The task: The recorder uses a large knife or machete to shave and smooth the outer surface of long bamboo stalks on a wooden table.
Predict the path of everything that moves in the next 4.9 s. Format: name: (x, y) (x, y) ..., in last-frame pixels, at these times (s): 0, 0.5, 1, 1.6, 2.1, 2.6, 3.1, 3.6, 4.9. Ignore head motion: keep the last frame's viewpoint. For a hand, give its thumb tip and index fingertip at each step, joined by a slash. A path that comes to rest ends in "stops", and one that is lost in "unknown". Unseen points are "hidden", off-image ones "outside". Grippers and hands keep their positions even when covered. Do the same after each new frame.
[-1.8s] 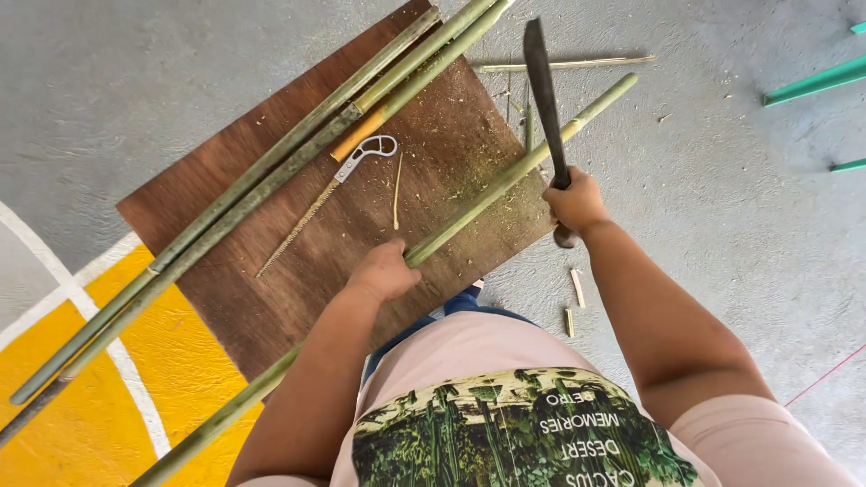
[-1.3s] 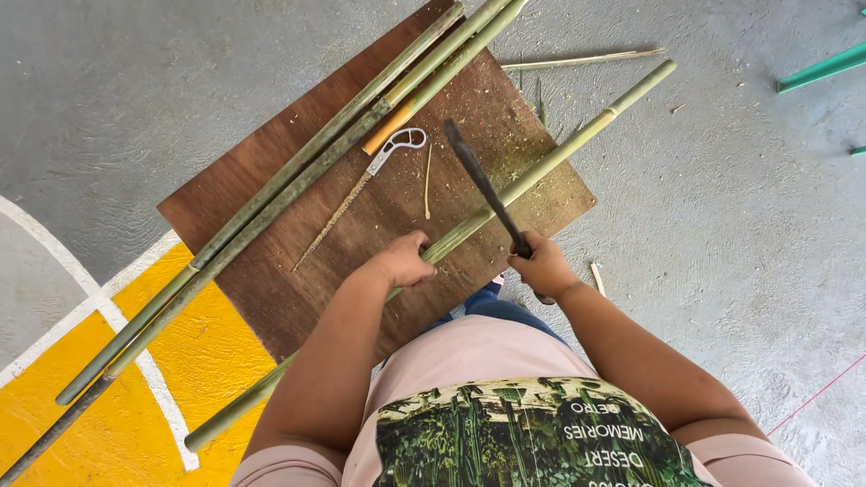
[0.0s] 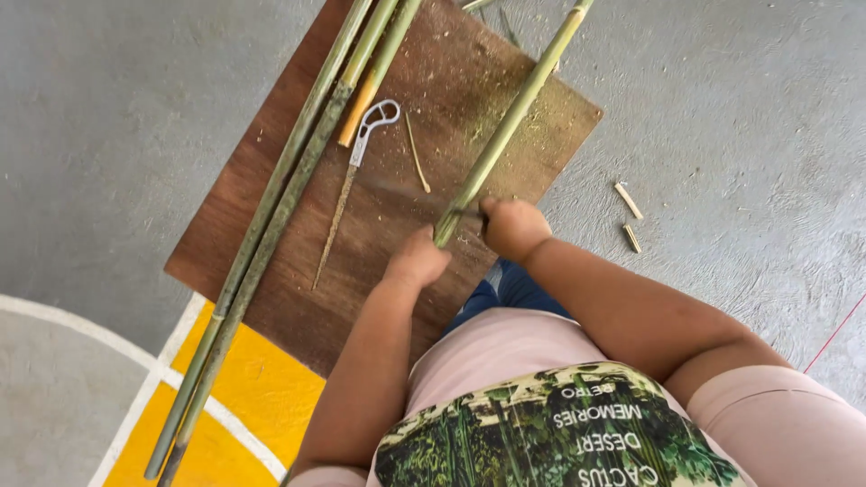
long green bamboo stalk: (445, 233) (448, 229) (444, 229) (447, 232) (446, 233) (443, 233) (444, 230) (440, 230) (429, 246)
machete with dark handle: (447, 207) (483, 114) (458, 194) (465, 179) (448, 147) (457, 184) (451, 215) (438, 209) (458, 201)
left hand: (444, 254)/(439, 239) (447, 250)/(439, 240) (444, 249)/(434, 241) (445, 255)/(438, 246) (450, 257)/(441, 243) (445, 258)/(438, 247) (444, 252)/(431, 241) (439, 253)/(427, 244) (432, 272)/(427, 260)
right hand: (490, 221)/(485, 214) (515, 189)/(514, 177) (493, 224)/(491, 213) (495, 209)/(485, 200) (498, 196)/(496, 186) (490, 215)/(486, 205) (488, 221)/(487, 214) (483, 225)/(480, 220) (498, 213)/(488, 210)

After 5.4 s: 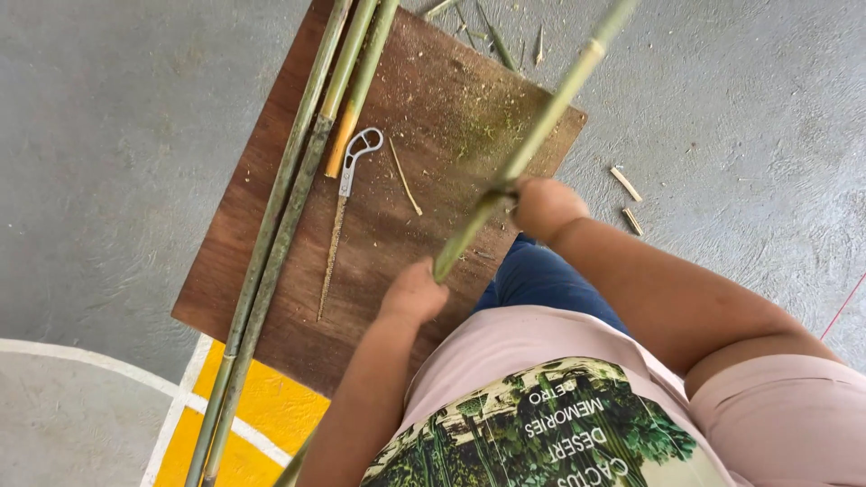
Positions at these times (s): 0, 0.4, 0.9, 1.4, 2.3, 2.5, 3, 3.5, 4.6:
long green bamboo stalk: (448, 258) (449, 247) (376, 245) (328, 330) outside (208, 472) outside outside outside
machete with dark handle: (484, 191) (472, 175) (469, 124) (418, 143) (262, 251) (234, 246) (129, 362) outside (269, 421)
left hand: (440, 289)/(439, 276) (443, 274)/(438, 263) (337, 338)/(318, 320) (277, 461)/(257, 446) outside outside outside outside outside
right hand: (515, 216)/(507, 205) (531, 227)/(537, 217) (518, 229)/(514, 222) (463, 245)/(458, 232) (383, 296)/(373, 267) (363, 312)/(351, 282) (322, 379)/(296, 348) outside/(347, 485) (367, 419)/(359, 405)

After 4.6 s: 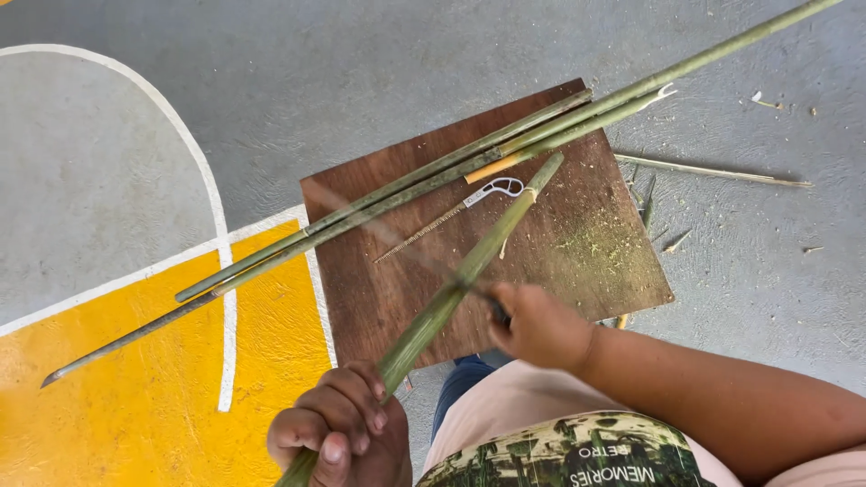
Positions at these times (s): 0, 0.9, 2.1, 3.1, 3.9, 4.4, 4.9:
long green bamboo stalk: (422, 329) (447, 323) (351, 290) (351, 271) (371, 318) (475, 305) (606, 275)
machete with dark handle: (426, 261) (475, 212) (585, 222) (754, 223) (638, 226) (648, 237) (614, 278)
left hand: (335, 437)/(331, 447) (364, 440)/(350, 461) (253, 343)/(267, 340) (372, 251)/(371, 252) (250, 384)/(309, 359) (427, 357)/(414, 345) (501, 332)/(531, 342)
right hand: (489, 317)/(489, 304) (515, 295)/(518, 288) (601, 285)/(607, 280) (696, 264)/(706, 266) (612, 283)/(624, 285) (616, 294)/(627, 297) (612, 327)/(618, 315)

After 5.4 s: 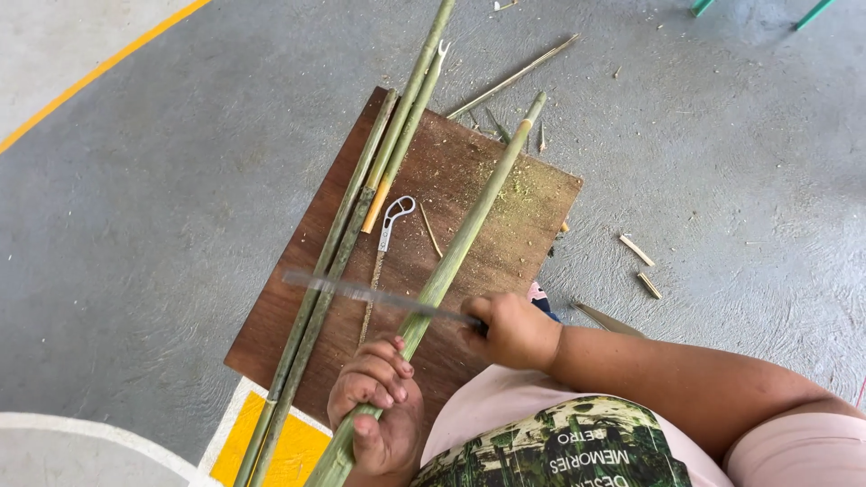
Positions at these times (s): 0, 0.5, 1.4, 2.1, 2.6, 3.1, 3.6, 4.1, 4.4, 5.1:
long green bamboo stalk: (429, 300) (421, 296) (404, 269) (411, 308) (410, 323) (413, 323) (423, 312) (425, 301) (440, 298) (433, 301)
machete with dark handle: (399, 303) (453, 201) (435, 187) (436, 249) (419, 281) (439, 264) (432, 258) (467, 220) (464, 228) (440, 234)
left hand: (354, 424)/(387, 402) (349, 409)/(376, 395) (364, 347)/(359, 357) (371, 412)/(373, 407) (387, 420)/(387, 414) (377, 414)/(381, 413) (394, 404)/(391, 406) (366, 391)/(372, 395) (403, 390)/(402, 394) (386, 405)/(388, 406)
right hand: (465, 334)/(471, 324) (482, 278)/(485, 275) (467, 252)/(470, 245) (481, 323)/(490, 305) (452, 350)/(466, 335) (470, 330)/(478, 323) (479, 325)/(485, 316) (489, 292)/(492, 286) (498, 292)/(502, 287) (487, 297)/(489, 297)

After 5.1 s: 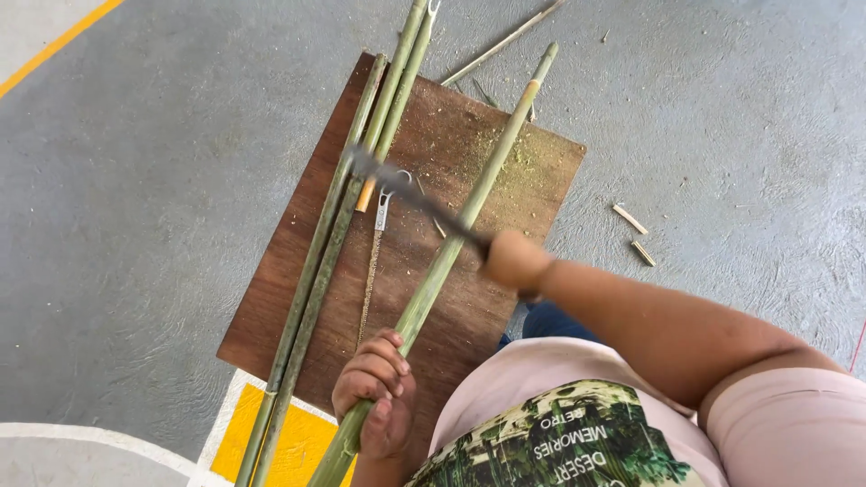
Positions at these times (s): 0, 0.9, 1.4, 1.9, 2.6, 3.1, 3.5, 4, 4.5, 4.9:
machete with dark handle: (433, 208) (463, 171) (450, 194) (435, 207) (415, 232) (484, 162) (457, 168) (454, 189) (413, 227) (405, 234)
left hand: (384, 402)/(386, 400) (373, 423)/(371, 418) (360, 423)/(364, 414) (372, 416)/(372, 418) (362, 414)/(367, 411) (355, 432)/(362, 429) (354, 433)/(362, 428) (351, 441)/(360, 433) (379, 443)/(377, 434) (399, 445)/(387, 435)
right hand: (485, 273)/(486, 271) (484, 243)/(490, 240) (478, 262)/(483, 258) (483, 269)/(487, 271) (478, 288)/(476, 283) (492, 238)/(503, 241) (482, 233)/(485, 231) (484, 256)/(486, 256) (476, 276)/(466, 266) (472, 288)/(471, 283)

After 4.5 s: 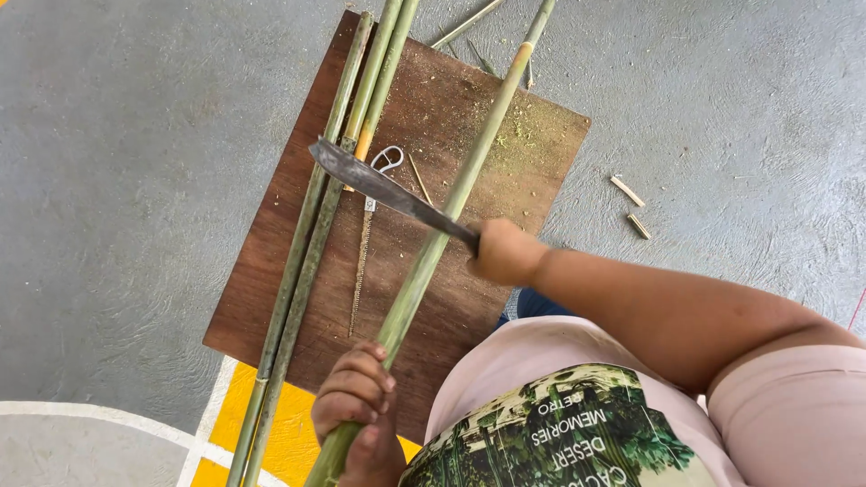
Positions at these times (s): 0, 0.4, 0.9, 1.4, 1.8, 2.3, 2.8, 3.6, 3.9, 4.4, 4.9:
machete with dark handle: (410, 206) (402, 213) (428, 165) (437, 160) (429, 169) (383, 220) (450, 143) (441, 149) (434, 155) (417, 187) (407, 208)
left hand: (373, 431)/(372, 420) (393, 435)/(381, 423) (383, 424)/(375, 412) (389, 420)/(379, 410) (398, 430)/(383, 413) (415, 422)/(395, 406) (403, 428)/(389, 414) (424, 428)/(403, 414) (421, 423)/(398, 405) (411, 400)/(396, 386) (428, 386)/(412, 376)
right hand: (475, 257)/(465, 247) (472, 269)/(470, 264) (477, 234)/(479, 230) (469, 240)/(473, 235) (468, 250)/(476, 242) (465, 276)/(464, 266) (483, 220)/(490, 220) (475, 232)/(485, 230) (476, 229)/(483, 225) (465, 267)/(475, 266) (466, 279)/(474, 271)

